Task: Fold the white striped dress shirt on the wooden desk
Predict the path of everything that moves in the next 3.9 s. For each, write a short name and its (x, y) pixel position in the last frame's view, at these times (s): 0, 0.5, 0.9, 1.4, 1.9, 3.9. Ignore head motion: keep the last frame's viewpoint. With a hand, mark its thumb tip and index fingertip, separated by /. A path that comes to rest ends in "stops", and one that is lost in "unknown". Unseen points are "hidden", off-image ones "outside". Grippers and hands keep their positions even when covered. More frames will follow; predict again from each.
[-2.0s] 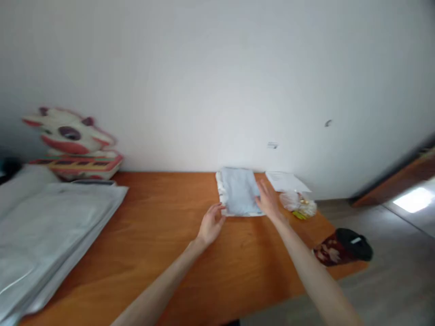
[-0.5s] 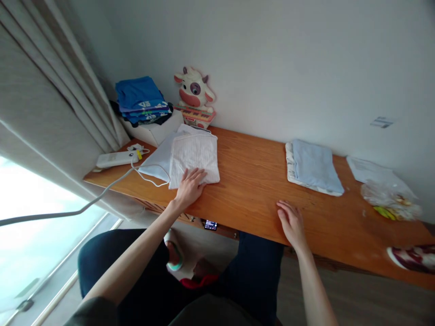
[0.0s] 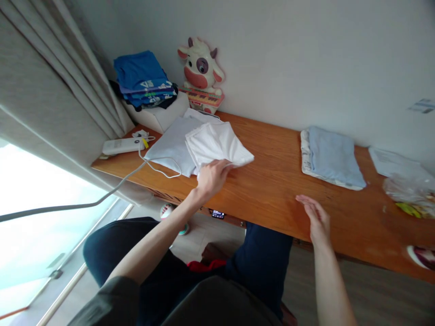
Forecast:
white striped dress shirt: (217, 147) (267, 193) (268, 194) (273, 215) (267, 227) (259, 222)
left hand: (231, 169)/(231, 168) (251, 191)/(251, 179) (252, 175)/(253, 173) (247, 238)/(245, 228) (258, 263)/(251, 251) unknown
right hand: (305, 204)/(301, 197) (287, 203)/(293, 191) (287, 183)/(290, 173) unknown

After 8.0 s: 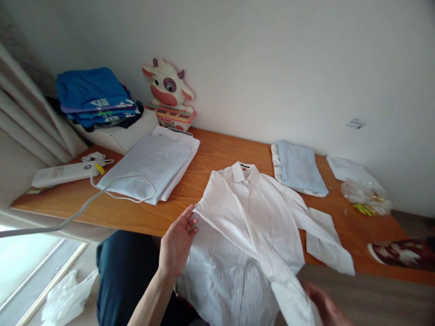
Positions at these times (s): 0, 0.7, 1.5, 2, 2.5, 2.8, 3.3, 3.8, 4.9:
left hand: (182, 217)/(193, 207) (193, 213)/(194, 202) (198, 221)/(200, 206) (223, 189)/(219, 177) (219, 186)/(212, 173) (221, 190)/(220, 180) (200, 191)/(207, 197) (209, 183)/(210, 176) (193, 258)/(191, 267)

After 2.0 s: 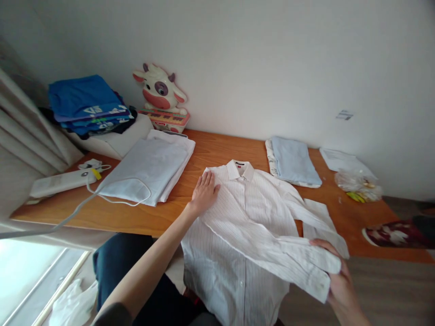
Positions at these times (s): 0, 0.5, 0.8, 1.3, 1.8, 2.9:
left hand: (221, 186)/(216, 174) (216, 183)/(209, 171) (218, 187)/(217, 177) (198, 188)/(205, 194) (206, 180)/(207, 174) (196, 253)/(195, 262)
right hand: (310, 255)/(305, 245) (312, 274)/(304, 269) (298, 271)/(293, 264) outside outside/(170, 317) (218, 278)/(209, 274)

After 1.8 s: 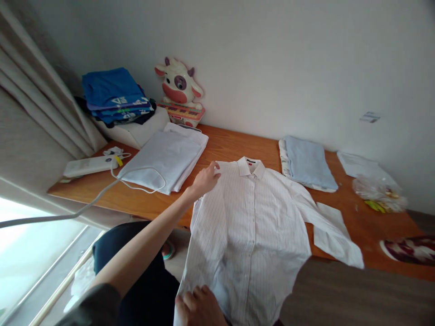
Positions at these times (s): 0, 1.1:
left hand: (218, 175)/(219, 169) (203, 244)/(201, 252)
right hand: (176, 311)/(177, 300) (225, 269)/(217, 265)

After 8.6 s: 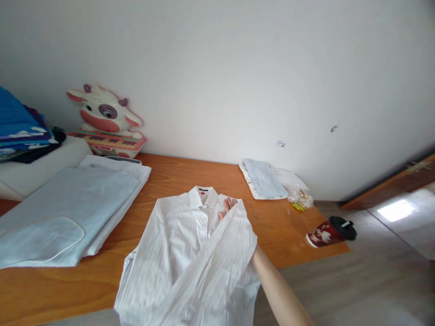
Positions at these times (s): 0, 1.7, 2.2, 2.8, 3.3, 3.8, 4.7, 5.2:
white striped dress shirt: hidden (197, 273) (203, 276) (202, 272) (203, 272) (203, 285) (206, 286) (209, 286)

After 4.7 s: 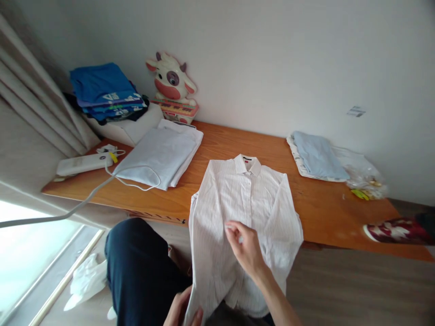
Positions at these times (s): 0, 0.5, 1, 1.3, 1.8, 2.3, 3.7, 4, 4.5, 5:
right hand: (229, 231)/(226, 224) (215, 195)/(210, 185) (242, 190)/(233, 175) (241, 188)/(235, 174) (230, 187)/(232, 175) (237, 195)/(236, 188) (278, 280)/(274, 274) (291, 308)/(291, 285) (298, 256)/(292, 252) (285, 193)/(285, 180)

